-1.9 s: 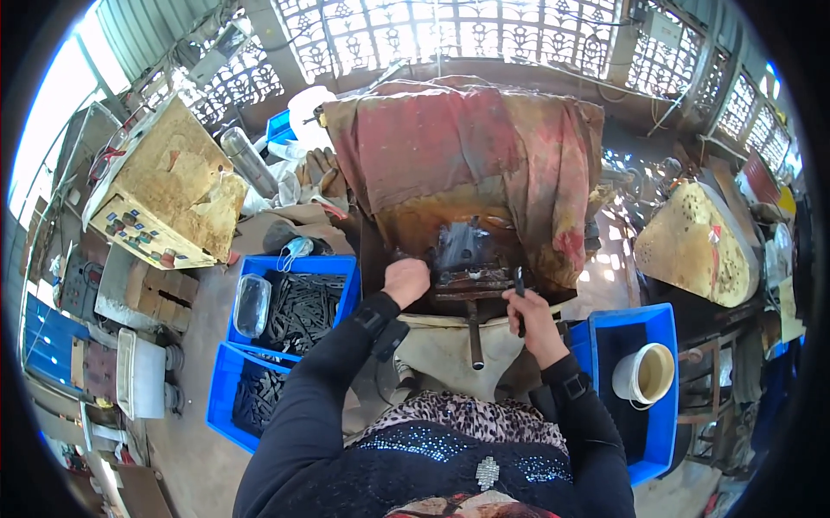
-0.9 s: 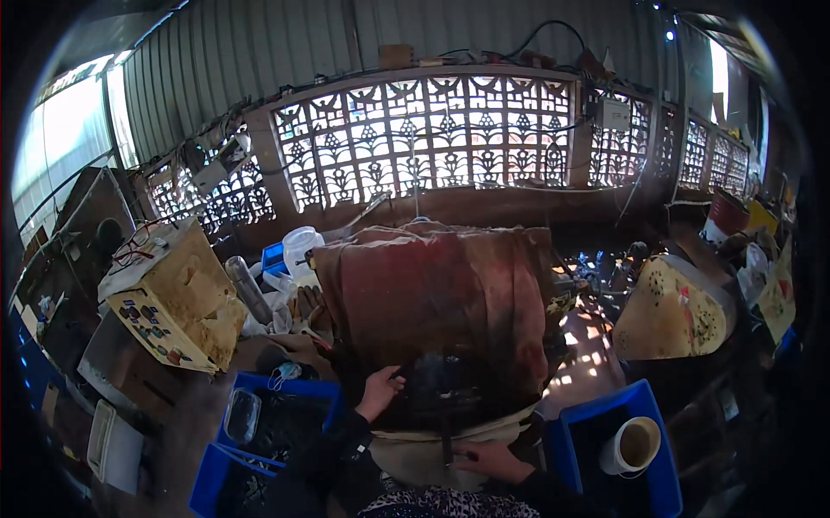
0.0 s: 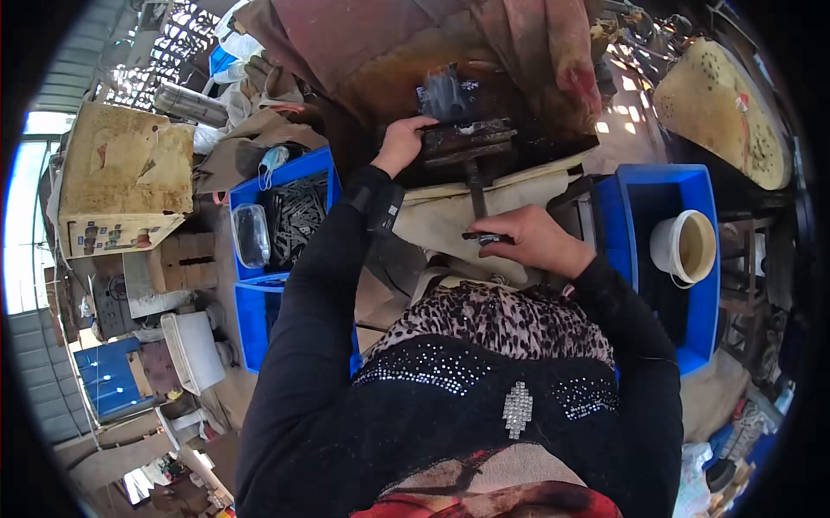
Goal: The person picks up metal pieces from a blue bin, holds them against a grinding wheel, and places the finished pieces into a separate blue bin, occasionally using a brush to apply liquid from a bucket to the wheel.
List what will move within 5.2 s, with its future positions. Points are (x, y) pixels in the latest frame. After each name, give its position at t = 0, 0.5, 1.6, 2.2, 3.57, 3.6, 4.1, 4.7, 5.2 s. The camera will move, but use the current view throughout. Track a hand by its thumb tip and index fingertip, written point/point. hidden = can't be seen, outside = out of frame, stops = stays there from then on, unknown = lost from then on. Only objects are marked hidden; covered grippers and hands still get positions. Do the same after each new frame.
hinged metal clamp with lever handle: (468, 148) (462, 166) (407, 124) (412, 92) (428, 97) stops
bunch of dark metal blades: (489, 237) (489, 253) (440, 80) (402, 4) (504, 129) (505, 126) (521, 126) (523, 130) (534, 134)
left hand: (418, 129)/(432, 119) (420, 154)/(439, 139) (401, 167)/(401, 149) (409, 169)/(405, 159) (385, 167)/(389, 154) (378, 171)/(382, 157) (291, 259)/(281, 248) (279, 278)/(274, 270) (320, 215)/(320, 215)
right hand: (486, 251)/(473, 227) (486, 272)/(473, 249) (429, 91)/(432, 73) (403, 13)/(408, 3) (503, 133)/(509, 128) (505, 132)/(511, 128) (522, 130)/(527, 124) (518, 132)/(524, 124) (523, 137)/(529, 128)

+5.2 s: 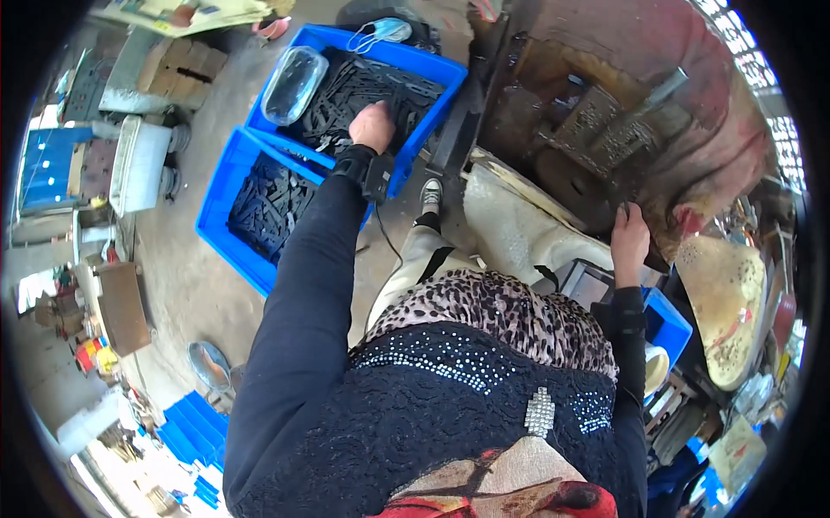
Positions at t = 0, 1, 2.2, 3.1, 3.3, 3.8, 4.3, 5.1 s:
left hand: (384, 116)/(381, 114) (364, 120)/(358, 114) (340, 122)/(345, 128) (324, 112)/(323, 111) (283, 125)/(278, 117) (314, 134)/(314, 123) (346, 141)/(339, 132) (353, 136)/(344, 138)

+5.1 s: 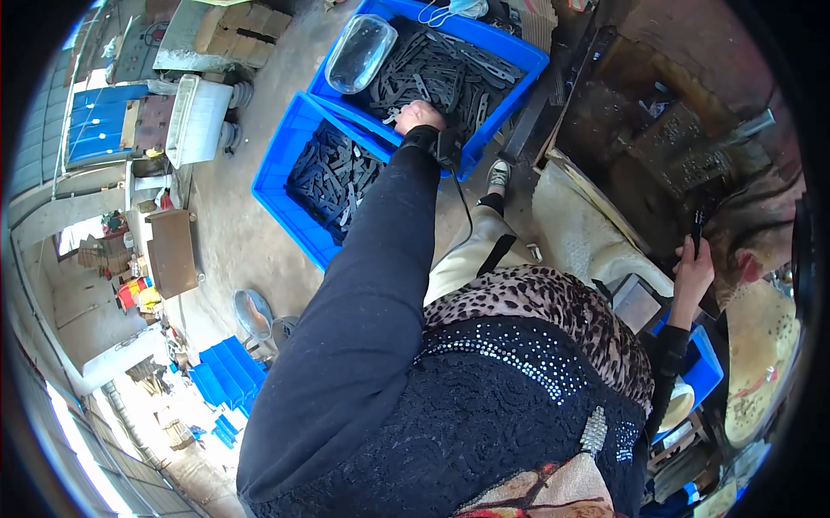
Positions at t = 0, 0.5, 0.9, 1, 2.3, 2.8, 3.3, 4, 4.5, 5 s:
flat dark metal blade: hidden hidden hidden hidden (320, 152) (364, 172) (338, 197) (362, 176) (334, 207) (328, 173)
left hand: (428, 110)/(419, 111) (432, 115)/(422, 113) (402, 89)/(394, 86) (400, 80)/(393, 77) (327, 161)/(327, 159) (367, 175)/(365, 177) (345, 203)/(343, 205) (358, 180)/(361, 180) (338, 210)/(343, 209) (373, 219)/(369, 213)

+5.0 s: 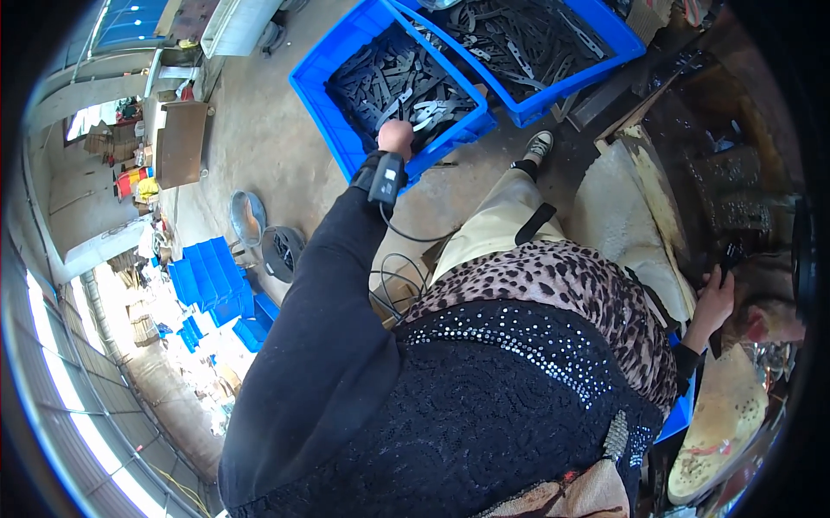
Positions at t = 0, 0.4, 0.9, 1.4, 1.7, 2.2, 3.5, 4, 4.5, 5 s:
bunch of dark metal blades: (725, 264) (723, 265) (724, 262) (719, 261) (713, 240) (725, 252) hidden hidden hidden hidden
flat dark metal blade: (375, 79) (380, 49) (385, 81) (454, 10) (689, 67) (683, 118) (688, 127) (685, 126) (681, 118) (684, 119)
left hand: (407, 141)/(404, 134) (397, 67)/(390, 59) (393, 89)/(395, 82) (458, 37)/(460, 11) (644, 83)/(677, 79) (655, 114)/(667, 123) stops
right hand: (717, 265)/(718, 268) (715, 266)/(716, 267) (716, 264)/(715, 268) (714, 266)/(715, 268) (706, 249)/(704, 250) (717, 248)/(713, 249) unknown

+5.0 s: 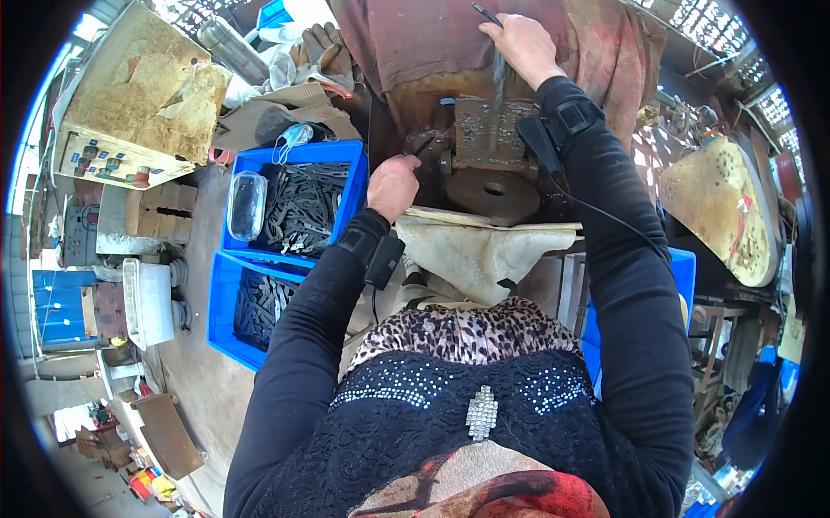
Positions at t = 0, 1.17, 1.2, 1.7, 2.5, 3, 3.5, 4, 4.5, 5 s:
hinged metal clamp with lever handle: (493, 127) (496, 184) (496, 185) (491, 185) (491, 185) (489, 183) (489, 185) (491, 184) (488, 145) (490, 125)
bunch of dark metal blades: (490, 17) (483, 278) (485, 276) (537, 188) (527, 167) (499, 244) (483, 278) (480, 279) (517, 113) (522, 18)
flat dark metal blade: (421, 148) hidden hidden (448, 128) (476, 155) (459, 142) (472, 157) (475, 159) hidden hidden
left hand: (408, 174)/(417, 167) (440, 168)/(433, 167) (440, 169)/(433, 168) (431, 157)/(421, 164) (467, 192)/(478, 176) (433, 151)/(448, 141) (443, 159)/(465, 154) (437, 159)/(458, 154) (425, 174)/(432, 164) (441, 174)/(441, 175)
right hand: (484, 28)/(502, 31) (492, 285)/(486, 268) (491, 283)/(485, 266) (526, 195)/(523, 186) (523, 164)/(520, 157) (494, 254)/(501, 240) (481, 290)/(482, 272) (488, 286)/(485, 272) (502, 123)/(510, 105) (511, 30)/(511, 27)

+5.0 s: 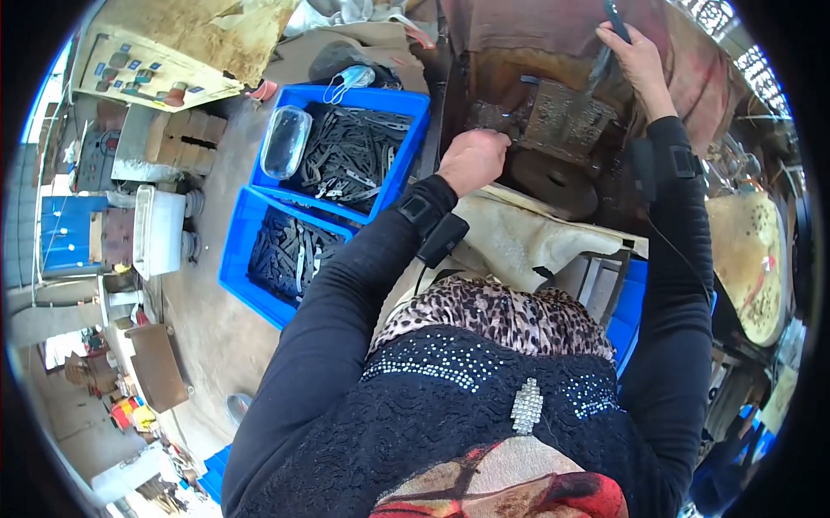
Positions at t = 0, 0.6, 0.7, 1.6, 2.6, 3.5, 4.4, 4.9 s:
bunch of dark metal blades: (616, 22) (642, 105) (635, 152) (619, 190) (617, 195) (620, 198) (617, 192) (612, 186)
flat dark metal blade: hidden hidden hidden hidden hidden hidden (344, 163) (427, 109)
left hand: (504, 148)/(503, 149) (508, 153)/(512, 148) (511, 154)/(516, 149) (333, 170)/(323, 157) (341, 193)/(346, 182) (361, 191)/(362, 183) (345, 161)/(351, 162) (424, 121)/(428, 103)
right hand: (603, 29)/(602, 27) (632, 116)/(625, 112) (624, 163)/(619, 156) (611, 200)/(617, 198) (612, 208)/(619, 203) (615, 209)/(621, 209) (611, 206)/(617, 201) (601, 194)/(603, 197)

